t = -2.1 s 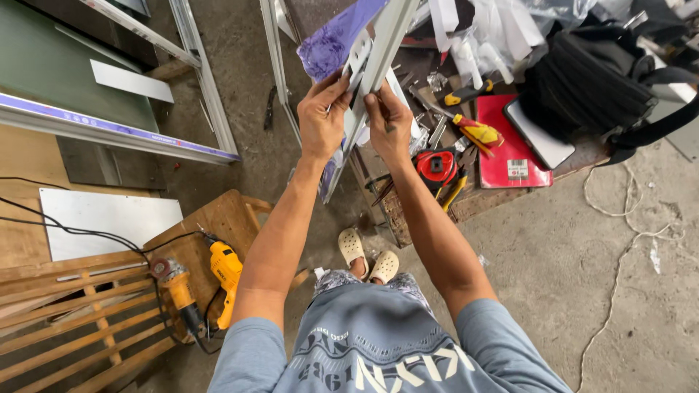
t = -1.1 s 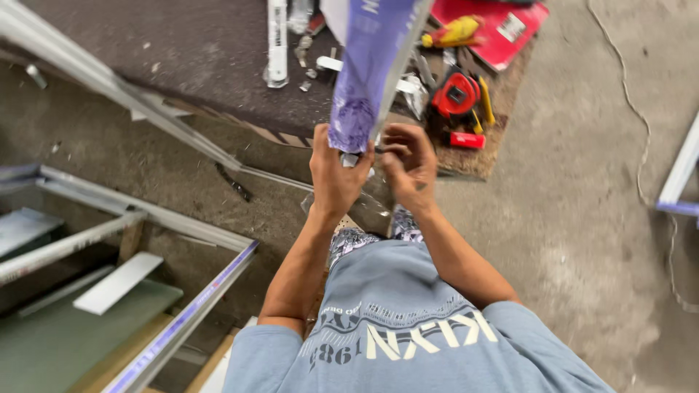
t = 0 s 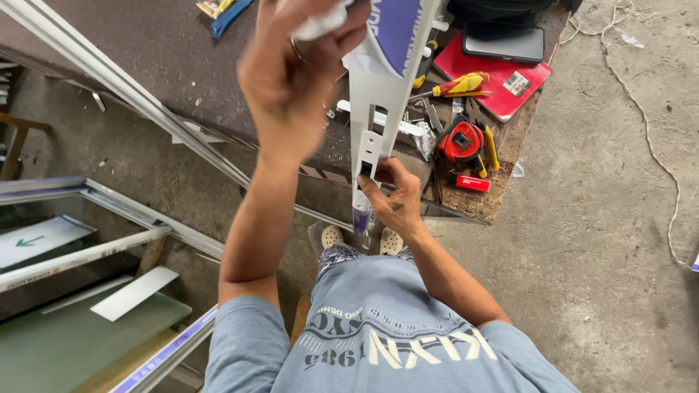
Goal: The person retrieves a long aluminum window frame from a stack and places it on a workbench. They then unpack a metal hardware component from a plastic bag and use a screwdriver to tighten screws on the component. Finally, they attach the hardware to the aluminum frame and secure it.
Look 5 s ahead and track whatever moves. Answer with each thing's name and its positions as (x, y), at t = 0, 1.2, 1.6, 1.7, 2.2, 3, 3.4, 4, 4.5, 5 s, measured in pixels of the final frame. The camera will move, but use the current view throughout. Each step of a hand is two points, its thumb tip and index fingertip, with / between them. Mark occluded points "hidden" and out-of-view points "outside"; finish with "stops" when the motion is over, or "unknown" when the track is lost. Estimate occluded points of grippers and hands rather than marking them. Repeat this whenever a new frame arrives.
white aluminum window frame with purple film: (378, 98) hidden (373, 121) (372, 121) (391, 133) (424, 144) (347, 137) (387, 134) (393, 113) (389, 107)
white sliding window latch: (367, 169) (346, 166) (328, 196) (364, 199) (378, 175) (401, 135) stops
right hand: (361, 178)/(367, 166) (364, 175)/(375, 167) (346, 203)/(351, 198) (372, 209)/(376, 202) (397, 156)/(398, 144) (406, 116)/(410, 110) (408, 131)/(412, 122) (403, 135)/(408, 120) (359, 210)/(372, 189) (374, 186)/(357, 194)

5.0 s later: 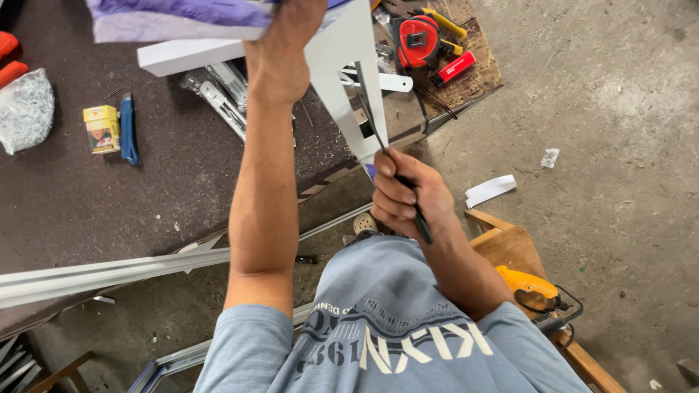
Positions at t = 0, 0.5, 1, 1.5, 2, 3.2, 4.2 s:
white aluminum window frame with purple film: (344, 66) (348, 53) (348, 42) (347, 48) (345, 52) (346, 54) (355, 60)
thin dark metal file: (386, 153) (391, 151) (391, 138) (393, 134) (394, 135) (393, 145) (394, 136)
left hand: (293, 7)/(307, 4) outside outside outside outside outside (318, 9)/(336, 14)
right hand: (400, 144)/(394, 166) (396, 126)/(387, 150) (402, 126)/(397, 152) (398, 112)/(396, 136) (402, 115)/(395, 138) (409, 143)/(411, 168) (408, 125)/(401, 150)

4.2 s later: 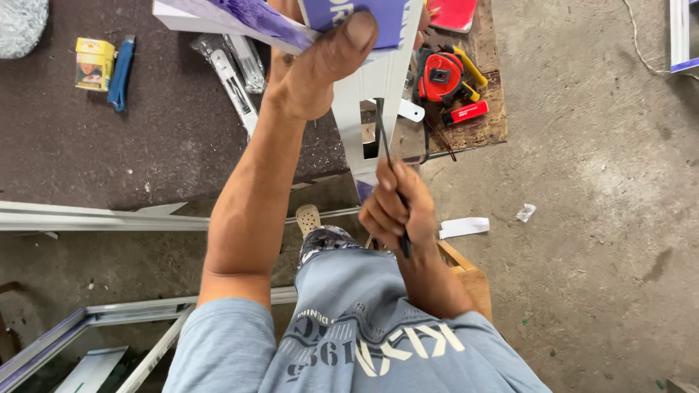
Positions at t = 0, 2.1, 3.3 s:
white aluminum window frame with purple film: (371, 87) (361, 99) (361, 94)
thin dark metal file: (390, 167) (383, 184) (377, 162)
left hand: (349, 29)/(365, 36) (305, 35)/(311, 36) (279, 40)/(304, 30)
right hand: (406, 160)/(393, 183) (394, 180)/(388, 199) (390, 164)/(378, 182)

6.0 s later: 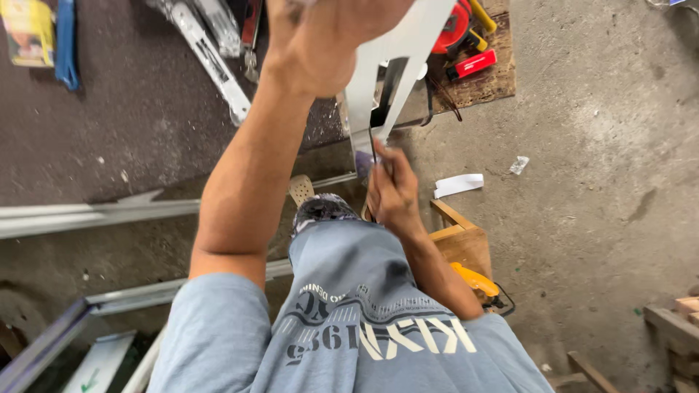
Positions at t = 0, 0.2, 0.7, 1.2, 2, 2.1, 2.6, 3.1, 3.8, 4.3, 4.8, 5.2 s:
white aluminum window frame with purple film: hidden (383, 55) (383, 59) (392, 57) (389, 48) (394, 48) (393, 60) (397, 46) (404, 40) (384, 45) (396, 34) (397, 46)
thin dark metal file: (374, 151) (371, 149) (366, 144) (350, 122) (387, 140) (390, 140) (379, 148) (374, 148) (369, 128) (365, 135) (363, 142) (359, 146)
right hand: (378, 170)/(373, 150) (373, 171)/(369, 148) (369, 167)/(371, 138) (358, 170)/(363, 139) (394, 168)/(384, 131) (397, 168)/(385, 133) (383, 166)/(378, 128) (379, 164)/(374, 137) (371, 159)/(369, 130) (367, 168)/(366, 145) (363, 174)/(364, 151) (364, 168)/(361, 146)

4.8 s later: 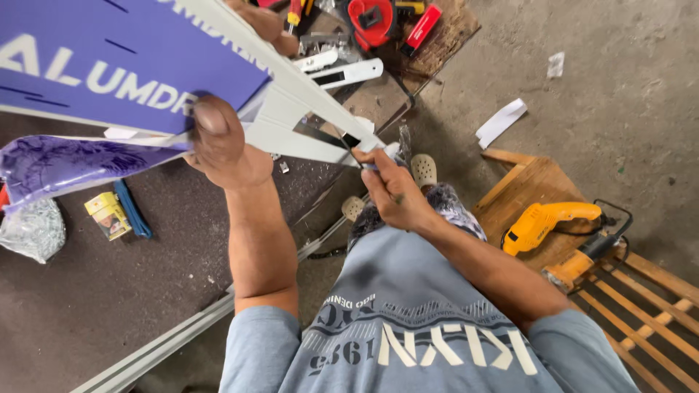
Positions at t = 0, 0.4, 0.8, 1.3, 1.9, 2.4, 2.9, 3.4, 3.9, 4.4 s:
white aluminum window frame with purple film: (286, 107) (290, 117) (293, 117) (288, 120) (290, 125) (290, 111) (295, 110) (294, 114) (288, 114) (288, 117)
thin dark metal file: (357, 162) (359, 164) (336, 156) (338, 157) (334, 165) (341, 164) (338, 167) (340, 160) (348, 158) (384, 178)
left hand: (216, 123)/(246, 30) (210, 129)/(239, 36) (216, 131)/(227, 22) (225, 121)/(234, 31) (224, 120)/(246, 35) (239, 106)/(238, 36) (239, 106)/(238, 57) (235, 110)/(246, 28) (213, 135)/(229, 50) (195, 150)/(200, 87)
right hand: (373, 187)/(362, 168) (374, 179)/(361, 163) (356, 181)/(345, 161) (354, 189)/(340, 170) (359, 192)/(342, 167) (358, 190)/(343, 172) (355, 187)/(341, 168) (356, 179)/(342, 158) (371, 190)/(358, 175) (421, 202)/(394, 189)

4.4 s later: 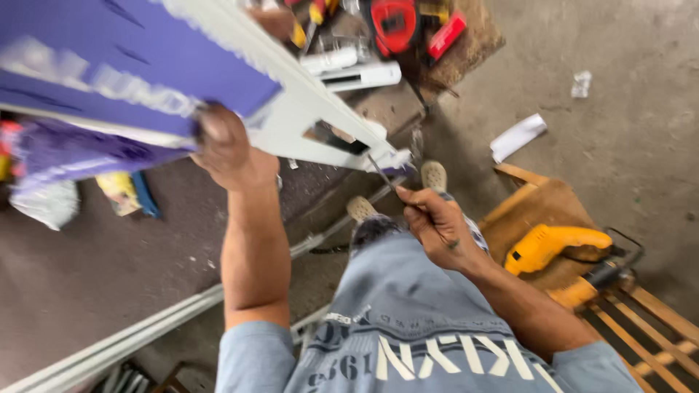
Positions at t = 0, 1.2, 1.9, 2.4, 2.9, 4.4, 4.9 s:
white aluminum window frame with purple film: (300, 115) (297, 113) (278, 115) (295, 104) (345, 82) (308, 81) (308, 81)
white sliding window latch: (358, 76) (358, 76) (358, 76) (358, 76) hidden (407, 126) (404, 161)
thin dark metal file: (390, 183) (361, 163) (367, 167) (441, 143) hidden hidden hidden
left hand: (205, 138)/(217, 76) (228, 133)/(230, 53) (199, 111)/(203, 100) (261, 145)/(249, 98) (332, 207)/(323, 194) (443, 134)/(392, 144) (436, 162)/(389, 155)
right hand: (425, 212)/(398, 196) (367, 178)/(357, 160) (383, 186)/(372, 171) (442, 159)/(438, 144) (357, 89)/(356, 70) (446, 134)/(427, 115) (442, 163)/(442, 146)

